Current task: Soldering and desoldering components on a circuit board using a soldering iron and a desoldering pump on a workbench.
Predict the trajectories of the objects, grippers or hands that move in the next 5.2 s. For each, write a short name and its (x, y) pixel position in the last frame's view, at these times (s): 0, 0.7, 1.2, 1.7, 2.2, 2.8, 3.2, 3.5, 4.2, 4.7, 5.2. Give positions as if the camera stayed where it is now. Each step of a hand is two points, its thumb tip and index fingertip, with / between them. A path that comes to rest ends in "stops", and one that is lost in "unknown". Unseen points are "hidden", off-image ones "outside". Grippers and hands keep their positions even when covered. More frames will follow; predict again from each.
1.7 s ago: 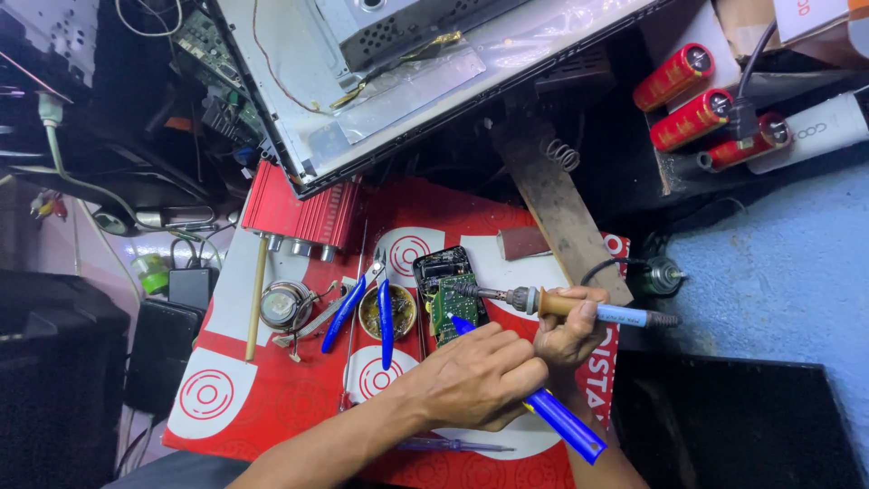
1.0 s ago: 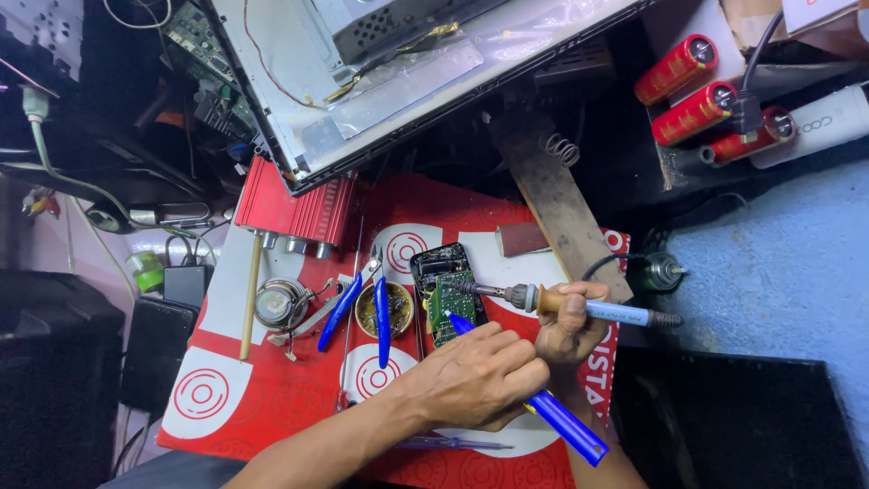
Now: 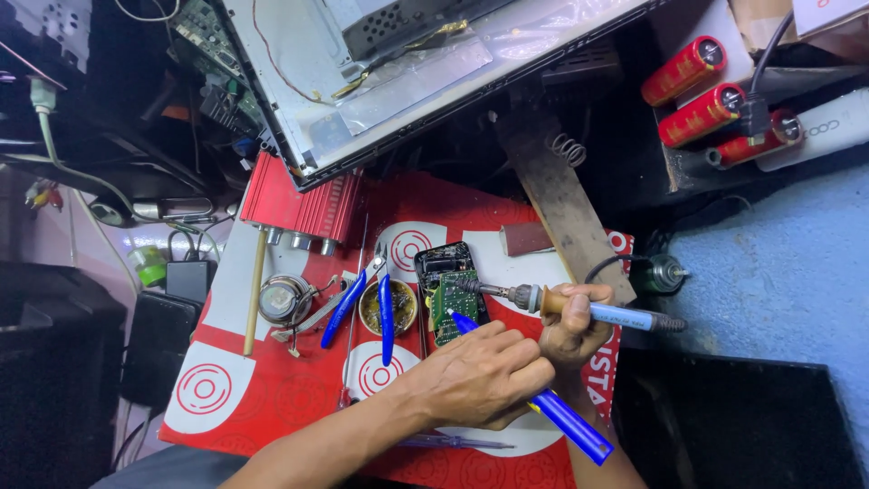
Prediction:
right hand: (579, 298)/(565, 300) (564, 296)/(564, 302) (563, 298)/(563, 296) (567, 287)/(560, 296) stops

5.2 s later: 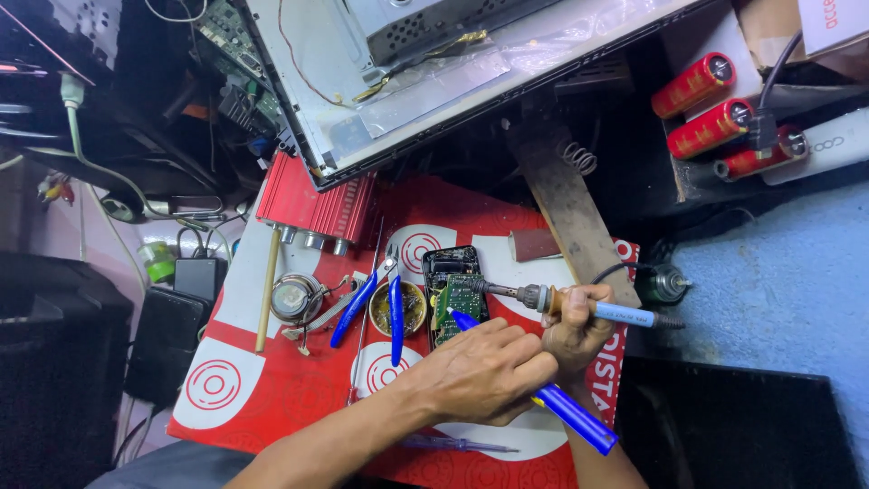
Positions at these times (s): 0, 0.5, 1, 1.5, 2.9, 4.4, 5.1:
blue and yellow desoldering pump: (532, 380) (529, 378) (364, 243) (381, 249) (371, 267) (415, 258) (415, 258)
left hand: (543, 387)/(526, 376) (552, 387)/(521, 373) (400, 233)/(390, 236) (417, 241)/(405, 242) (310, 298)/(401, 279) (460, 259)/(447, 264) (459, 259)/(448, 266)

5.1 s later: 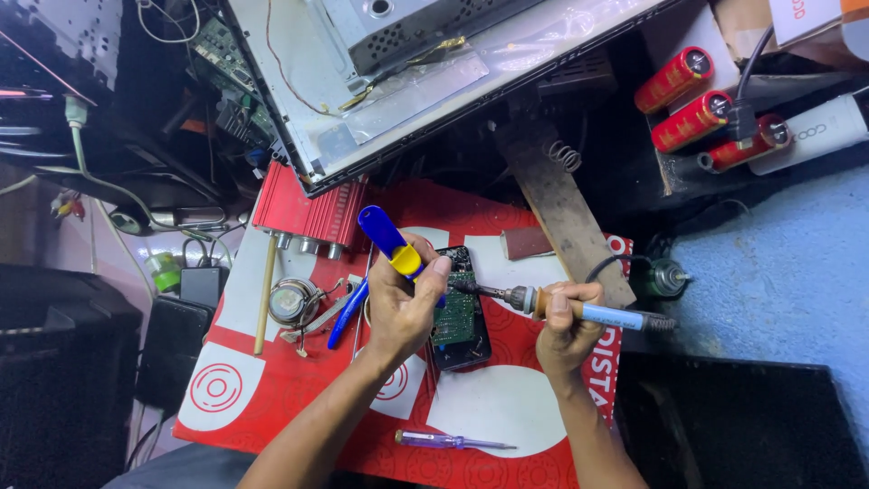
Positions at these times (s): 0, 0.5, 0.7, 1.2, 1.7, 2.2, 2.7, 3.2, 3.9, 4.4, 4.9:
soldering iron with light blue handle: (555, 306) (557, 303) (558, 297) (557, 286) (556, 272) stops
blue and yellow desoldering pump: (405, 259) (403, 256) (402, 256) (403, 254) (404, 253) (404, 251) (405, 252) (406, 253) (388, 248) (365, 265) (372, 268)
left hand: (446, 259)/(437, 266) (443, 259)/(436, 266) (443, 257)/(435, 264) (443, 257)/(437, 266) (446, 256)/(440, 265) (447, 256)/(439, 263) (446, 255)/(439, 263) (445, 255)/(439, 266) (431, 249)/(423, 252) (405, 252)/(389, 255) (412, 254)/(398, 257)
right hand: (562, 292)/(558, 301) (562, 290)/(559, 298) (566, 285)/(558, 297) (569, 269)/(551, 285) (569, 252)/(550, 267) stops

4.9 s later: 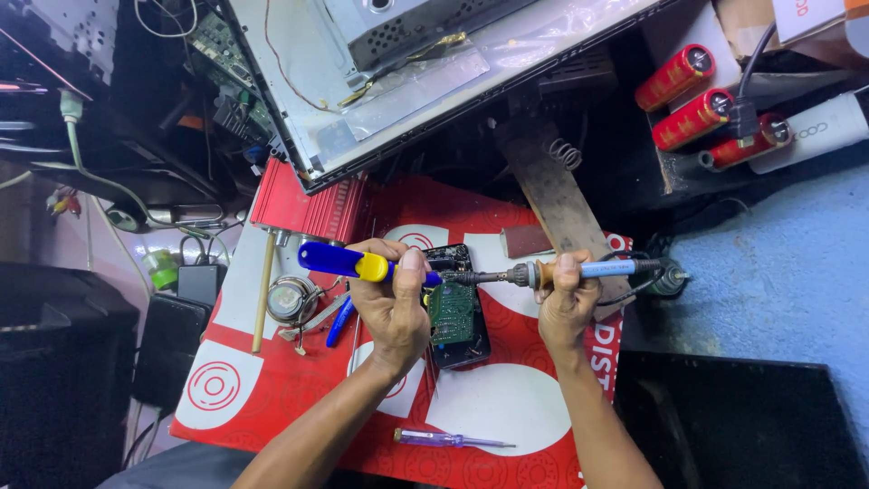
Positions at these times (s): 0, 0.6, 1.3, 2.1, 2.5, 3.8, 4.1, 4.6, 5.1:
blue and yellow desoldering pump: (371, 266) (377, 280) (411, 291) (421, 273) (410, 268) (375, 246) (413, 271) (408, 266) (408, 265)
left hand: (410, 252)/(396, 256) (416, 262)/(404, 269) (398, 289)/(435, 323) (462, 278)/(459, 280) (447, 280)/(438, 271) (414, 252)/(400, 243) (451, 278)/(442, 272) (447, 277)/(440, 272) (444, 271)/(436, 268)
right hand: (567, 253)/(549, 269) (569, 255)/(551, 270) (593, 261)/(568, 271) (575, 259)/(555, 270) stops

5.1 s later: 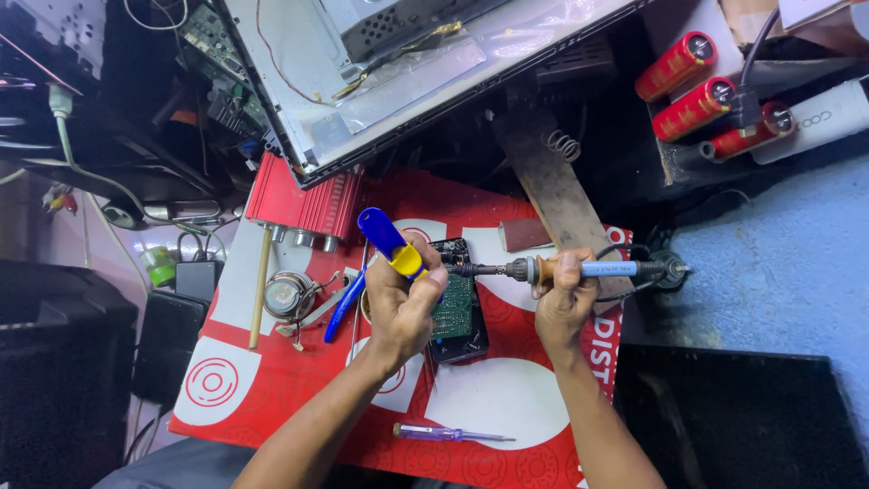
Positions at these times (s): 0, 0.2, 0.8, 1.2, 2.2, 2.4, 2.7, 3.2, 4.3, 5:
soldering iron with light blue handle: (555, 269) (555, 266) (555, 266) (556, 266) (554, 285) (550, 303) (547, 310) (545, 312) (544, 315) (549, 305)
blue and yellow desoldering pump: (405, 259) (404, 258) (406, 258) (406, 256) (402, 253) (404, 255) (396, 250) (378, 245) (340, 231) (343, 225)
left hand: (441, 265)/(433, 262) (442, 268)/(436, 263) (442, 262)/(433, 259) (443, 264)/(434, 261) (440, 264)/(434, 259) (440, 264)/(436, 259) (434, 261)/(428, 257) (418, 252)/(408, 245) (383, 228)/(368, 225) (379, 221)/(365, 219)
right hand: (571, 254)/(550, 264) (567, 248)/(548, 264) (563, 251)/(544, 260) (562, 250)/(546, 261) (548, 286)/(549, 271) (544, 306)/(549, 291) (539, 313)/(544, 300) (535, 317)/(539, 303) (536, 316)/(538, 304) (543, 305)/(539, 295)

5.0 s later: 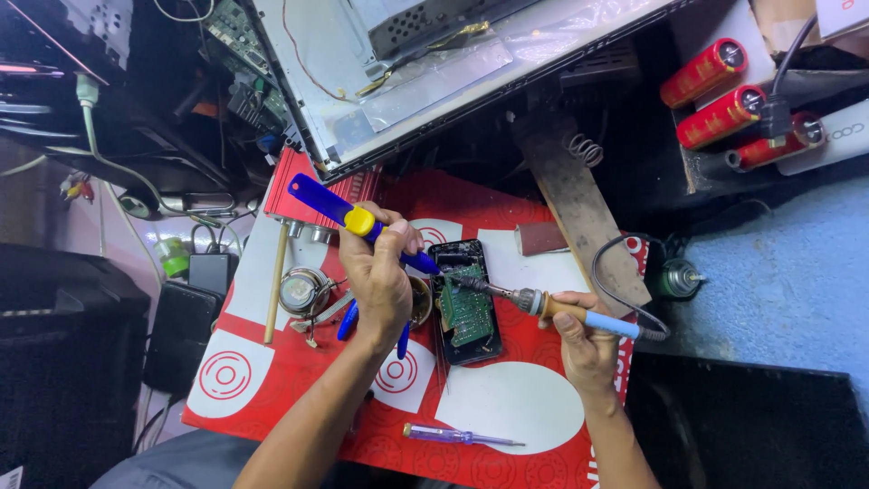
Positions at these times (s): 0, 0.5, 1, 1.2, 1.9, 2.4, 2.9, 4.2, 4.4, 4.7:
soldering iron with light blue handle: (565, 311) (571, 295) (573, 296) (572, 299) (570, 300) (569, 300) (569, 298) (677, 299) (692, 272) (691, 234)
blue and yellow desoldering pump: (364, 224) (372, 228) (378, 229) (375, 230) (387, 230) (387, 230) (389, 230) (370, 225) stops
left hand: (401, 221)/(386, 218) (408, 223)/(394, 220) (413, 226)/(399, 222) (413, 229)/(396, 225) (422, 226)/(407, 226) (420, 224)/(406, 224) (420, 224)/(406, 224) (403, 220)/(394, 213) (402, 223)/(393, 218) (406, 221)/(397, 220)
right hand: (559, 310)/(555, 300) (571, 292)/(565, 284) (584, 286)/(567, 287) (585, 287)/(568, 294) (583, 290)/(567, 296) (582, 290)/(568, 293) (580, 290)/(566, 295) (696, 308)/(695, 293) (711, 279)/(708, 271) (711, 233)/(703, 234)

